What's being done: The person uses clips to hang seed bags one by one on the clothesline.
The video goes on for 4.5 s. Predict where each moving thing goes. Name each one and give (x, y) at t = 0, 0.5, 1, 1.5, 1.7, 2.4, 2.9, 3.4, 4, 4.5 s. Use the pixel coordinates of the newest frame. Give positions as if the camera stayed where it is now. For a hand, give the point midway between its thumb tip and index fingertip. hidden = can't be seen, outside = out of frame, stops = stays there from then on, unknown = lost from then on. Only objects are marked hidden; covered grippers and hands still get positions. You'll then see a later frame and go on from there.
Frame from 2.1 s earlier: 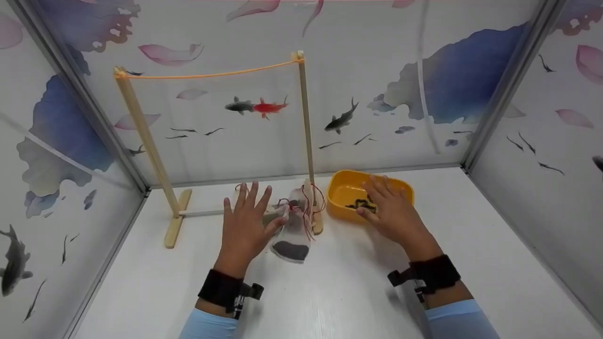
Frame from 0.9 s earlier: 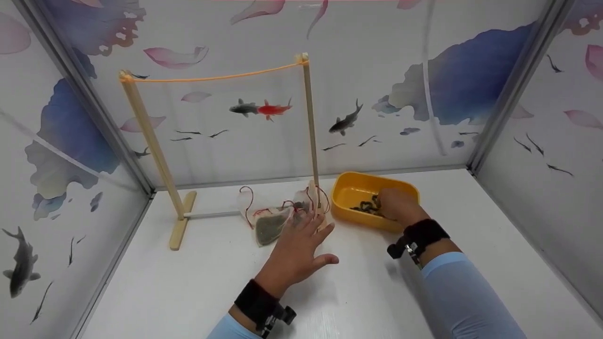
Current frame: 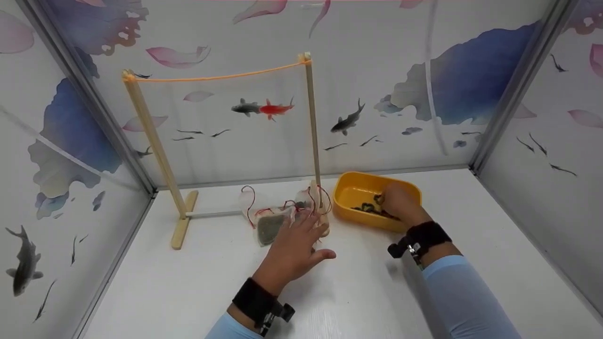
dark green clip: (379, 199) (368, 191) (312, 200) (301, 207) (300, 207) (297, 214) (299, 207) (297, 211) (280, 205) (281, 205)
left hand: (337, 238) (318, 220) (305, 207) (309, 211) (308, 210) (307, 212) (306, 209) (298, 214) (282, 208) (279, 207)
right hand: (386, 206) (375, 185) (323, 200) (313, 209) (310, 205) (303, 212) (303, 211) (305, 213) (315, 220) (308, 215)

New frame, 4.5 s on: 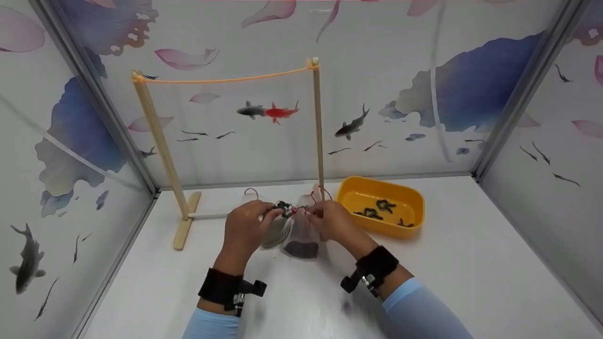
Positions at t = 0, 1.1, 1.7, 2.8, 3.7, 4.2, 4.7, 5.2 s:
mesh bag of black seeds: (302, 237) (338, 197) (322, 178) (329, 205) (328, 215) (315, 175) (308, 121) (300, 109)
mesh bag of red seeds: hidden (324, 219) (320, 236) hidden hidden (330, 208) stops
mesh bag of green seeds: (275, 234) (275, 234) (275, 234) (300, 238) (280, 231) (270, 224) stops
dark green clip: (285, 208) (284, 160) (290, 203) (303, 228) (282, 222) (273, 175) (269, 79) (291, 76)
left hand: (283, 210) (284, 161) (293, 199) (307, 230) (290, 222) (274, 173) (266, 79) (289, 72)
right hand: (311, 219) (333, 173) (319, 153) (325, 185) (328, 196) (319, 158) (318, 103) (315, 86)

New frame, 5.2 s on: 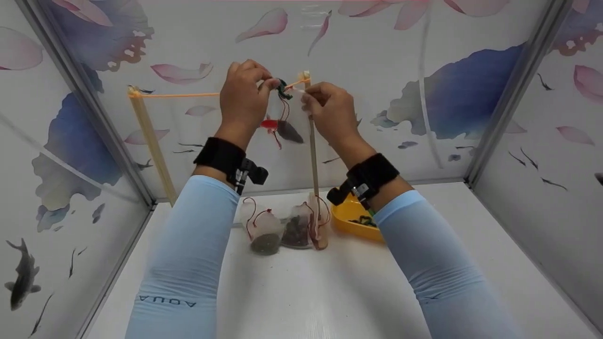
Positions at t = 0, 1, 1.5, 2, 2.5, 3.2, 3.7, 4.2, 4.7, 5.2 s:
mesh bag of black seeds: (293, 121) (305, 137) (287, 140) stops
dark green clip: (283, 89) (281, 106) stops
dark green clip: hidden hidden hidden hidden (376, 213) (342, 201) (291, 221) (293, 217) stops
left hand: (282, 85) (288, 115) (288, 191) (326, 233) (349, 256) (328, 236) (300, 222) (300, 218) (302, 214) (293, 215)
right hand: (307, 98) (323, 116) (364, 165) (378, 214) (382, 227) (354, 204) (302, 218) (304, 214) (303, 218) (310, 217)

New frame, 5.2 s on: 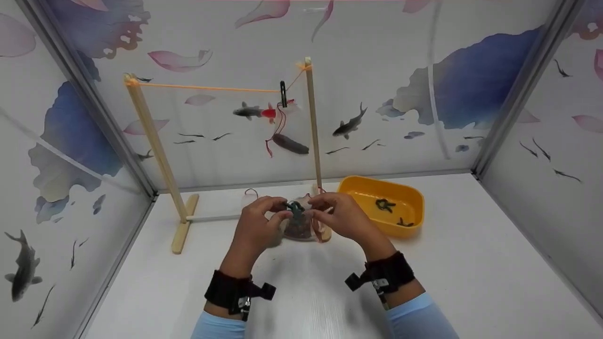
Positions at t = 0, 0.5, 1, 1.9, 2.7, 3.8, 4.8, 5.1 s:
mesh bag of red seeds: hidden (319, 216) (329, 195) (308, 119) (307, 119) (302, 127) stops
dark green clip: (295, 208) (289, 207) (289, 203) (281, 71) (296, 83) (289, 90) stops
left hand: (295, 208) (289, 208) (288, 203) (278, 64) (296, 76) (293, 174) (354, 240) (362, 250)
right hand: (313, 210) (324, 207) (332, 185) (315, 99) (315, 98) (355, 166) (382, 213) (385, 219)

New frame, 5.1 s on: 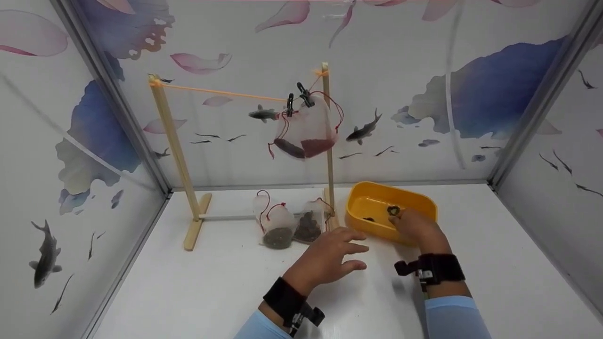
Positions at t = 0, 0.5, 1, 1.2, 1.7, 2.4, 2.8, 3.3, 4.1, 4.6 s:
mesh bag of large brown seeds: (308, 224) (308, 224) (308, 224) (308, 224) (308, 224) (308, 224) (308, 224) (308, 224) (302, 234) (313, 203)
dark green clip: (394, 212) (393, 212) (373, 190) (348, 195) (320, 204) (329, 209) (318, 204) (302, 199) stops
left hand: (372, 257) (369, 257) (345, 229) (332, 214) (324, 202) (327, 208) (319, 206) (302, 202) stops
right hand: (396, 226) (398, 222) (383, 191) (361, 192) (330, 206) (335, 211) (330, 213) (328, 209) (317, 212) (326, 184)

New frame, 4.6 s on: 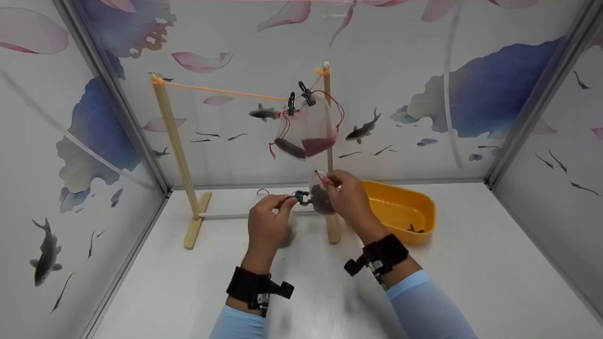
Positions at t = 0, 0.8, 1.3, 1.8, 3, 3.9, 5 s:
mesh bag of large brown seeds: (321, 196) (336, 123) (339, 122) (331, 124) (314, 140) (285, 151) (285, 151)
dark green clip: (301, 197) (297, 70) (306, 77) (311, 85) (301, 93) (270, 114) (270, 114)
left hand: (300, 200) (294, 73) (303, 76) (311, 80) (311, 97) (290, 130) (363, 247)
right hand: (326, 183) (340, 96) (335, 94) (328, 94) (337, 123) (388, 191) unknown

